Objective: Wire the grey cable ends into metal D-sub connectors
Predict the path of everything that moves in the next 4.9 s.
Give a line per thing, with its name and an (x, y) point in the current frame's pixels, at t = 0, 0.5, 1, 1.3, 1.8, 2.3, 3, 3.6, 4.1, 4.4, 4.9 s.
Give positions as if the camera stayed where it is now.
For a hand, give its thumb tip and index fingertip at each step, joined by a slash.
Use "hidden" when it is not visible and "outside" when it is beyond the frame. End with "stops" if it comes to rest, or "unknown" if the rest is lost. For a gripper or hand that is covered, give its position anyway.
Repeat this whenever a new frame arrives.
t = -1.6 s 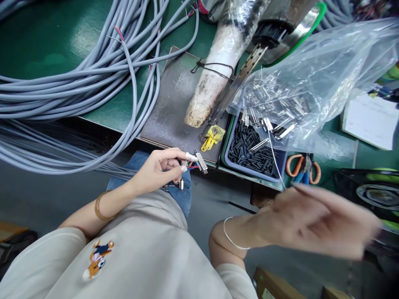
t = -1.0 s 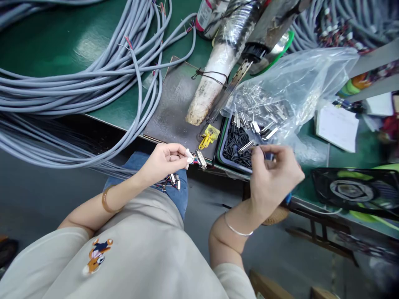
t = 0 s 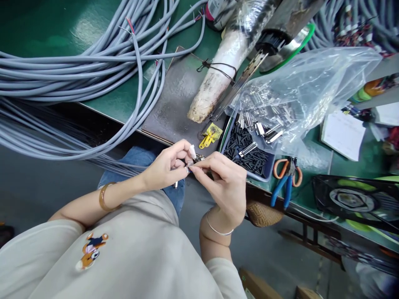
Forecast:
grey cable with attached D-sub connector: (196, 160) (196, 152) (194, 144) (195, 141) (200, 134) (202, 131) (201, 131) (198, 134) (197, 144) (195, 143) (196, 135)
thin solder wire: (224, 140) (224, 138) (225, 136) (221, 132) (227, 125) (232, 124) (232, 123) (225, 124) (227, 130) (235, 142) (226, 124)
left hand: (192, 175)/(192, 159) (195, 154)/(187, 155) (196, 154)/(186, 152) (199, 150)/(185, 147) (199, 139)/(191, 138) (202, 138)/(192, 136) (201, 139)/(192, 136) (196, 142)/(189, 143) (193, 153)/(195, 148) (200, 153)/(188, 149) (193, 143)/(189, 143)
right hand: (192, 165)/(192, 170) (205, 158)/(203, 151) (223, 159)/(221, 148) (210, 153)/(213, 152) (208, 146)/(210, 152) (205, 142)/(205, 141) (203, 140)/(204, 141) (202, 145)/(202, 148) (203, 151)/(203, 156) (232, 160)/(241, 155) (201, 148)/(202, 149)

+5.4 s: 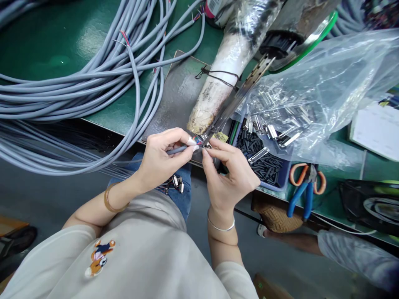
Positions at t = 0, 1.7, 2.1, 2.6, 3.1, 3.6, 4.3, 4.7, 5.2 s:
grey cable with attached D-sub connector: (201, 142) (181, 170) (195, 176) (201, 185) (201, 183) (200, 179) (183, 201) (168, 197) hidden
grey cable with stripped coloured wires: (130, 51) (130, 51) (130, 51) (130, 51) (130, 51) (130, 51) (130, 51) (130, 51) (216, 188)
thin solder wire: (238, 131) (256, 177) (234, 144) (229, 148) (228, 147) (227, 143) (235, 156) (284, 187) (255, 151)
left hand: (196, 149)/(193, 151) (182, 168)/(172, 167) (191, 178)/(185, 169) (193, 180)/(189, 176) (198, 187)/(188, 176) (191, 185)/(185, 173) (184, 202)/(183, 202) (143, 115)/(137, 103) (203, 209)/(205, 206)
right hand: (205, 151)/(205, 153) (233, 195)/(226, 189) (196, 169)/(193, 168) (199, 165)/(192, 168) (197, 167)/(191, 166) (203, 164)/(196, 164) (251, 175)/(239, 167) (344, 256)/(305, 209) (275, 175)/(250, 171)

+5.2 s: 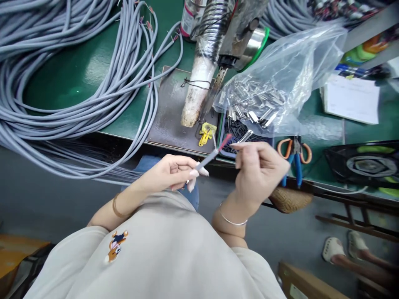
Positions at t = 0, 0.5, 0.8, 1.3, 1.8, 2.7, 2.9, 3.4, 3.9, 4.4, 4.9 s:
grey cable with stripped coloured wires: (208, 159) (193, 162) (186, 157) (187, 158) (189, 159) (189, 159) (189, 159) (185, 157) (184, 156) (187, 158) (184, 158)
thin solder wire: (231, 131) (215, 129) (216, 127) (214, 129) (215, 128) (216, 129) (216, 129) (216, 134) (217, 132) stops
left hand: (202, 176)/(205, 179) (201, 167)/(193, 162) (194, 157)/(188, 158) (194, 159)/(189, 157) (198, 162)/(191, 158) (196, 160)/(191, 161) (195, 160)/(191, 161) (193, 155)/(187, 161) (192, 156)/(189, 160) (198, 163)/(187, 159) (191, 156)/(188, 163)
right hand: (245, 144)/(231, 146) (197, 154)/(199, 159) (208, 147)/(204, 151) (196, 151)/(197, 155) (195, 152)/(196, 157) (200, 152)/(198, 153) (198, 153)/(195, 154) (196, 158)/(194, 162) (202, 154)/(198, 155) (196, 155)/(195, 158) (204, 151)/(200, 155)

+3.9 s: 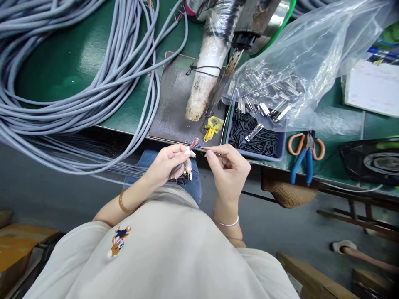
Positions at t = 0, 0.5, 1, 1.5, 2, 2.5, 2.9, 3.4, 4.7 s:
thin solder wire: (224, 126) (224, 125) (224, 124) (221, 119) stops
left hand: (197, 152)/(193, 157) (203, 160)/(191, 155) (196, 152)/(192, 160) (200, 158)/(195, 163) (196, 151)/(193, 158) (196, 155)/(190, 158) (196, 155)/(190, 156) (195, 154)/(191, 158) (198, 155)/(191, 155)
right hand: (207, 150)/(203, 151) (201, 151)/(200, 155) (210, 147)/(205, 151) (200, 149)/(201, 151) (197, 147)/(199, 153) (197, 147)/(198, 151) (204, 146)/(200, 152) (198, 150)/(198, 156) (199, 150)/(199, 156)

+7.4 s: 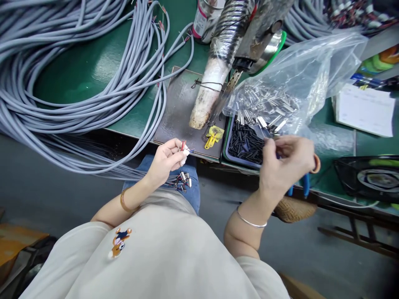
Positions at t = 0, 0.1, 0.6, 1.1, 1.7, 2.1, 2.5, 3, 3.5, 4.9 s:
grey cable with stripped coloured wires: (182, 150) (184, 150) (187, 149) (188, 150) (194, 157) (193, 157) (173, 155) (181, 154) (190, 145) (192, 143)
metal D-sub connector: (279, 149) (292, 138) (291, 142) (224, 147) (211, 152) (215, 153) (230, 151) (213, 152) (206, 145) (207, 142)
thin solder wire: (259, 128) (270, 130) (269, 133) (233, 124) (236, 126) (237, 128) (239, 129) (230, 129) (229, 122) (229, 120)
left hand: (192, 153)/(182, 152) (194, 151)/(186, 151) (197, 151)/(189, 153) (198, 154)/(189, 154) (205, 160)/(196, 156) (202, 156)/(193, 160) (176, 158)/(169, 158) (192, 156)/(181, 156) (203, 148)/(191, 151) (204, 145)/(192, 147)
right hand: (270, 140)/(272, 146) (288, 140)/(291, 149) (313, 144)/(315, 152) (225, 156)/(226, 155) (217, 159)/(219, 162) (220, 158)/(222, 161) (234, 156)/(238, 161) (211, 161)/(210, 160) (211, 153)/(212, 157) (211, 150)/(213, 155)

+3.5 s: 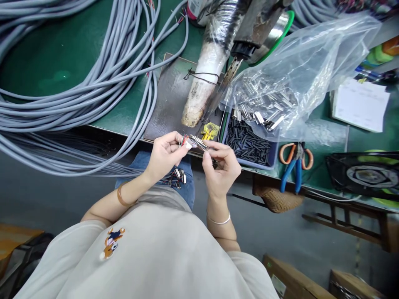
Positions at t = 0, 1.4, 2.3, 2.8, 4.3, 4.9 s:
left hand: (196, 147)/(183, 150) (197, 144)/(185, 147) (197, 140)/(185, 145) (195, 143)/(183, 146) (192, 140)/(187, 145) (193, 145)/(188, 149)
right hand: (205, 153)/(206, 157) (205, 149)/(207, 155) (201, 148)/(203, 154) (202, 147)/(204, 153) (198, 145)/(200, 149) (197, 151)/(199, 157)

